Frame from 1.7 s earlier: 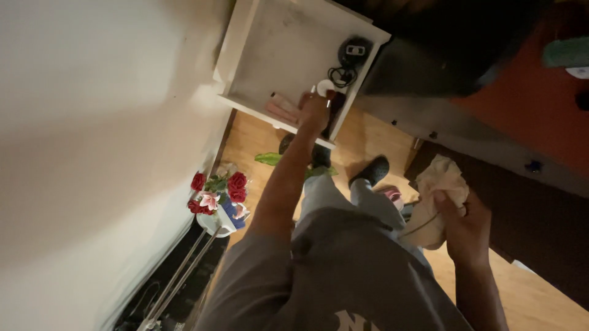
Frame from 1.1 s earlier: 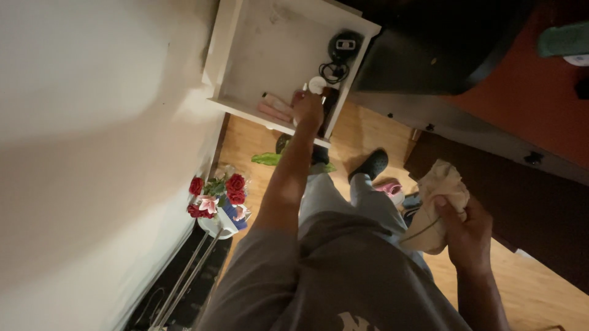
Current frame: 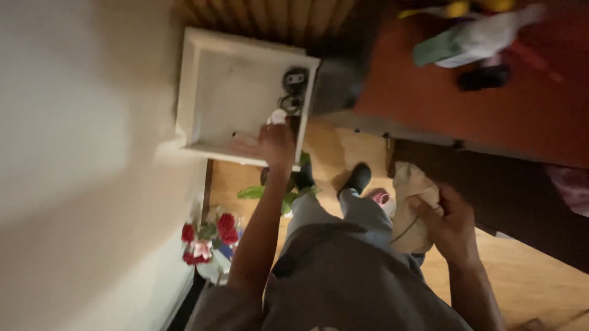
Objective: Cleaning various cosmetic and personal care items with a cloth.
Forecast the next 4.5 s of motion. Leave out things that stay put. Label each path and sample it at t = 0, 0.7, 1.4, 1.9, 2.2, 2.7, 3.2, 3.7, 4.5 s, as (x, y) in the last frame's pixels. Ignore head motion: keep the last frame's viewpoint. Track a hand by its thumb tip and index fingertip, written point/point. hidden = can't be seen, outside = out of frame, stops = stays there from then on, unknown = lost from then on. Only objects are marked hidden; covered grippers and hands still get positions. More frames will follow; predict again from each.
cream checked cloth: (413, 204) outside outside (518, 238) (500, 241) (470, 254) (455, 254) (482, 254) (582, 259)
small black cosmetic tube: (473, 80) (473, 80) (514, 130) (494, 180) (482, 210) (463, 259) (461, 273) (534, 286) (557, 255)
left hand: (282, 125)/(284, 134) (466, 118)/(459, 91) (538, 142)/(515, 117) (500, 230)/(498, 232) (491, 228)/(499, 213) (490, 278)/(478, 241) (483, 281)/(474, 267) (552, 282)/(537, 286) outside/(584, 247)
right hand: (408, 201)/(417, 192) (564, 132)/outside outside (508, 248)/(503, 214) (511, 241)/(511, 207) (458, 261)/(472, 242) (439, 261)/(450, 240) (465, 255)/(491, 221) (570, 266)/(577, 246)

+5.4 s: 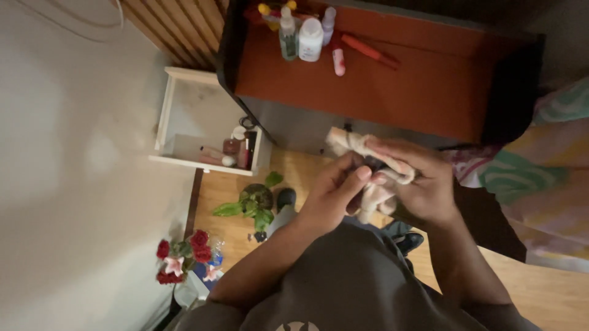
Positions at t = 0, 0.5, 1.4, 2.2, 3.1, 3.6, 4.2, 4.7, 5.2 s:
cream checked cloth: (373, 173) (340, 170) (368, 180) (337, 189) (398, 198) (409, 196) (356, 188) (337, 174) (305, 157)
small black cosmetic tube: (368, 167) (331, 175) (319, 170) (330, 169) (396, 185) (391, 188) (352, 185) (320, 173) (297, 128)
left hand: (364, 170)/(368, 182) (339, 174)/(340, 175) (316, 180)/(320, 168) (345, 178)/(344, 169) (397, 191)/(399, 217) (408, 188)/(403, 183) (356, 181)/(352, 188) (334, 175)/(328, 205) (286, 137)/(302, 144)
right hand: (367, 176)/(369, 146) (335, 191)/(342, 156) (381, 194)/(388, 162) (351, 184)/(332, 156) (413, 196)/(406, 174) (412, 202)/(426, 181) (351, 198)/(356, 167) (334, 183)/(324, 154) (295, 194)/(302, 155)

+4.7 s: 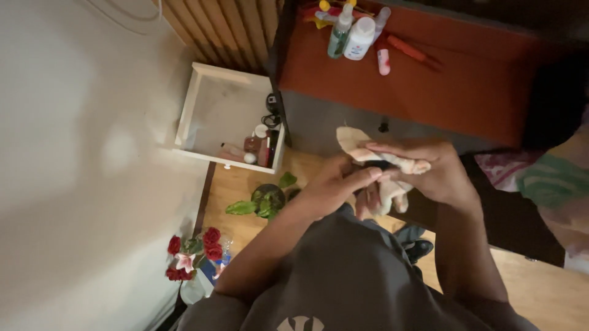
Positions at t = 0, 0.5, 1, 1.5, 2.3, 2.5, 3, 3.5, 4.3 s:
cream checked cloth: (382, 168) (353, 149) (361, 145) (367, 140) (428, 166) (434, 167) (455, 173) (434, 164) (340, 138)
small black cosmetic tube: (373, 165) (345, 120) hidden hidden (386, 137) (412, 150) hidden hidden hidden
left hand: (388, 167)/(379, 198) (334, 128)/(348, 137) (364, 146)/(375, 137) (377, 146)/(374, 133) (385, 128)/(401, 144) (412, 151)/(421, 165) (433, 160)/(448, 180) (432, 149)/(442, 156) (341, 114)/(352, 103)
right hand: (377, 177)/(370, 147) (340, 186)/(350, 148) (360, 188)/(356, 150) (372, 174)/(367, 135) (464, 178)/(447, 143) (444, 170)/(432, 132) (467, 174)/(463, 125) (441, 170)/(442, 127) (347, 143)/(350, 105)

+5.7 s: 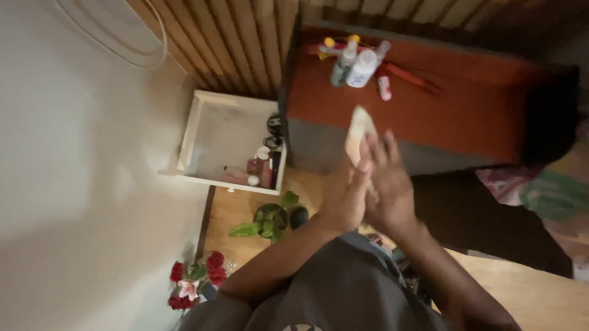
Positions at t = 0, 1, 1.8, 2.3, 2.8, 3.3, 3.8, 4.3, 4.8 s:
cream checked cloth: (359, 143) (391, 192) (356, 228) (311, 231) (295, 210) (301, 207) (304, 211) (305, 209) (307, 206)
left hand: (373, 165)/(376, 154) (389, 157)/(394, 183) (331, 181)/(354, 172) (281, 199)/(297, 201) (285, 179)/(292, 169) (232, 152)/(224, 149) (239, 159)/(240, 156) (235, 159)/(233, 161) (223, 152)/(222, 145)
right hand: (369, 181)/(362, 145) (385, 185)/(386, 183) (369, 187)/(364, 189) (305, 194)/(304, 187) (291, 178)/(294, 174) (304, 184)/(306, 184) (311, 198)/(311, 197) (312, 193)/(311, 191) (318, 201)/(310, 192)

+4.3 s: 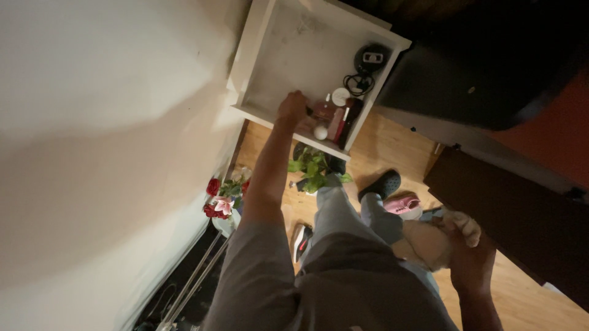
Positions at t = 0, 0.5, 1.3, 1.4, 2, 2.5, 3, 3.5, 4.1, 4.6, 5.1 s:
cream checked cloth: (433, 241) (439, 242) outside outside outside outside outside outside outside outside outside
small black cosmetic tube: (306, 109) (293, 107) (273, 104) stops
long red cosmetic tube: outside outside outside outside outside outside outside outside (542, 284) outside outside
left hand: (304, 104)/(300, 104) (301, 99)/(301, 88) outside outside outside outside outside (584, 315)/(563, 298) outside outside outside
right hand: (449, 226)/(446, 221) (458, 241)/(449, 226) outside outside outside outside outside outside outside outside outside

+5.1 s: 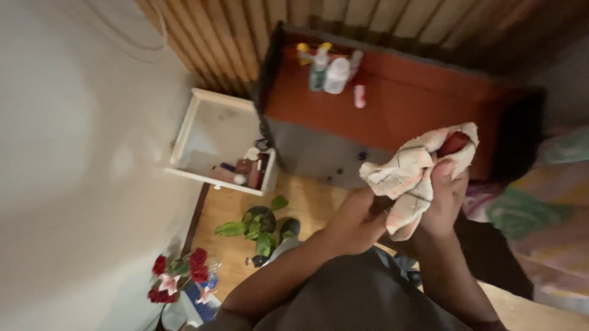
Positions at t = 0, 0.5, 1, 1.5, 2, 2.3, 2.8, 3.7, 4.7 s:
cream checked cloth: (416, 175) (462, 151) (371, 161) (287, 159) (305, 155) (313, 159) (318, 179) (337, 186) (366, 157)
long red cosmetic tube: (440, 158) (457, 169) (385, 153) (291, 146) (296, 134) (291, 134) (291, 143) (330, 158) (363, 147)
left hand: (392, 212)/(398, 205) (434, 205)/(416, 202) (365, 191)/(373, 179) (298, 194)/(317, 192) (277, 160)/(271, 158) (308, 148)/(302, 132) (306, 142)/(312, 137) unknown
right hand: (450, 166)/(437, 138) (496, 125)/(485, 130) (377, 164)/(384, 157) (278, 167)/(286, 141) (313, 139)/(310, 160) (311, 144)/(304, 143) (307, 169)/(309, 157) (337, 180)/(341, 163) (372, 167)/(379, 137)

